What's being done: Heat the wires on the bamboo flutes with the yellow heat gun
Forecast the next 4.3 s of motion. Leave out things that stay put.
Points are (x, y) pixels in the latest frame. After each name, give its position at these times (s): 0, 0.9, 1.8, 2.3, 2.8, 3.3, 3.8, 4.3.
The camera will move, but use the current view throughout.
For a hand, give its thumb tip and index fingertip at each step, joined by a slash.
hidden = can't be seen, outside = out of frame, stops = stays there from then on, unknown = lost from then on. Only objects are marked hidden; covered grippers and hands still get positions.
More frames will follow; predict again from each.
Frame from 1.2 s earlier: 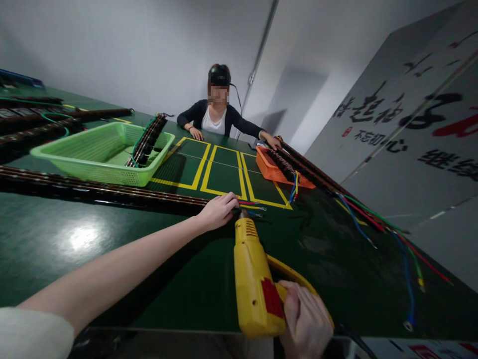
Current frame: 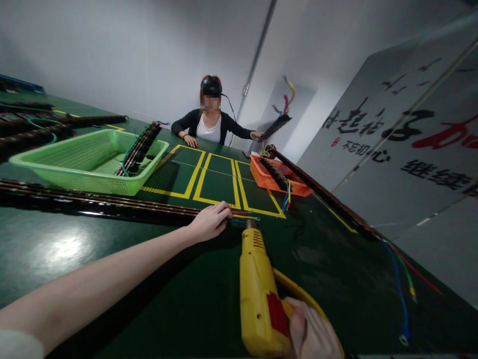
yellow heat gun: (259, 289) (257, 288) hidden hidden (236, 288) (234, 288) (237, 288) (253, 287)

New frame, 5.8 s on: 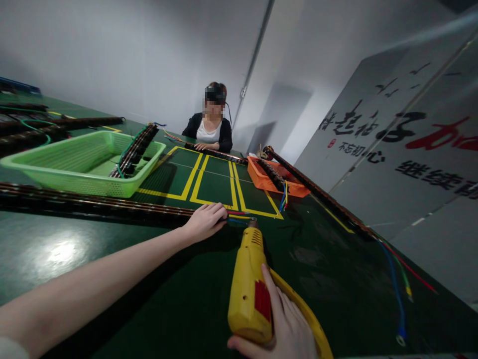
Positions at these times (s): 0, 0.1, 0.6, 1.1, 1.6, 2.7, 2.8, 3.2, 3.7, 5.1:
yellow heat gun: (250, 282) (251, 280) (240, 287) (224, 291) (237, 288) (227, 289) (224, 290) (225, 289) (236, 288) (228, 288)
left hand: (225, 220)/(223, 219) (225, 220)/(224, 219) (225, 217)/(224, 217) (225, 216)/(225, 218) (223, 213)/(224, 215) (221, 224)/(231, 216) (220, 224)/(232, 216) (218, 225)/(231, 211) stops
right hand: (231, 337)/(267, 267) (233, 331)/(269, 267) (216, 343)/(261, 274) (198, 358)/(248, 276) (219, 345)/(257, 272) outside/(247, 278) (197, 357)/(243, 279) (213, 332)/(244, 276) (242, 320)/(255, 275) (228, 324)/(252, 278)

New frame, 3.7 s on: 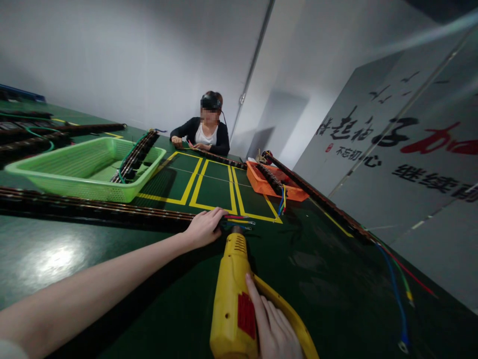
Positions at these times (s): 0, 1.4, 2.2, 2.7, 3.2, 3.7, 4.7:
yellow heat gun: (235, 293) (226, 293) (249, 284) (245, 287) hidden hidden (242, 289)
right hand: (241, 326)/(253, 279) (226, 329)/(250, 282) (236, 329)/(269, 269) (228, 330)/(266, 275) unknown

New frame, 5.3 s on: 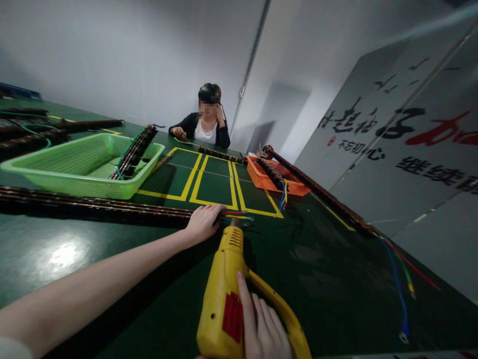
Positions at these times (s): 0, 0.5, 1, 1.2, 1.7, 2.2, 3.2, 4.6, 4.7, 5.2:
yellow heat gun: (225, 289) (231, 290) (247, 279) (245, 279) (225, 287) (225, 288) (248, 279) (230, 288) (230, 288) (223, 285)
right hand: outside/(250, 278) outside/(252, 272) (228, 324)/(267, 265) (227, 325)/(265, 268) (206, 347)/(248, 278) (227, 317)/(242, 278) (232, 322)/(266, 265) (251, 317)/(252, 277) (251, 317)/(252, 277) (196, 352)/(246, 272)

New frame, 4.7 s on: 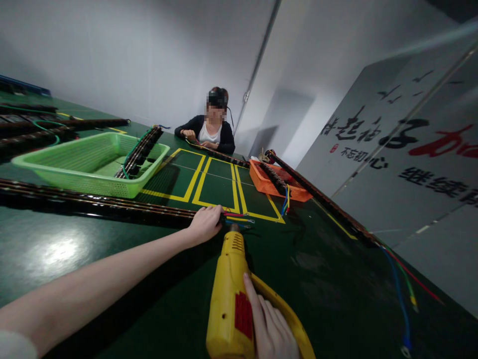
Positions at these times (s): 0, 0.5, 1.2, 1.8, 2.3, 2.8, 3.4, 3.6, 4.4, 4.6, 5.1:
yellow heat gun: (232, 292) (225, 289) (240, 287) (237, 285) (231, 288) (244, 283) (224, 293) (228, 292) (247, 280) (236, 286) (227, 291)
right hand: (252, 323)/(254, 282) (197, 356)/(248, 277) (221, 343)/(259, 273) (216, 335)/(259, 274) (207, 348)/(252, 276) (226, 332)/(263, 272) outside/(247, 279) outside/(249, 278) (225, 331)/(266, 271) (212, 349)/(256, 277) outside/(249, 277)

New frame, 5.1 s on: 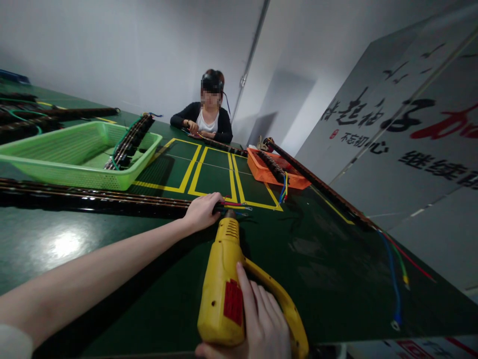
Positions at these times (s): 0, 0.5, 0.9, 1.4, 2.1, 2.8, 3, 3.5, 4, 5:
yellow heat gun: (223, 278) (250, 267) (250, 268) (246, 270) (222, 270) (231, 262) (230, 263) (227, 267) (224, 272) (240, 264)
right hand: (198, 352)/(245, 265) (230, 312)/(269, 256) (230, 309)/(270, 256) (221, 317)/(266, 262) (192, 330)/(241, 260) (217, 320)/(247, 238) (214, 319)/(247, 241) (212, 332)/(244, 248) (205, 343)/(240, 251) (225, 320)/(257, 249)

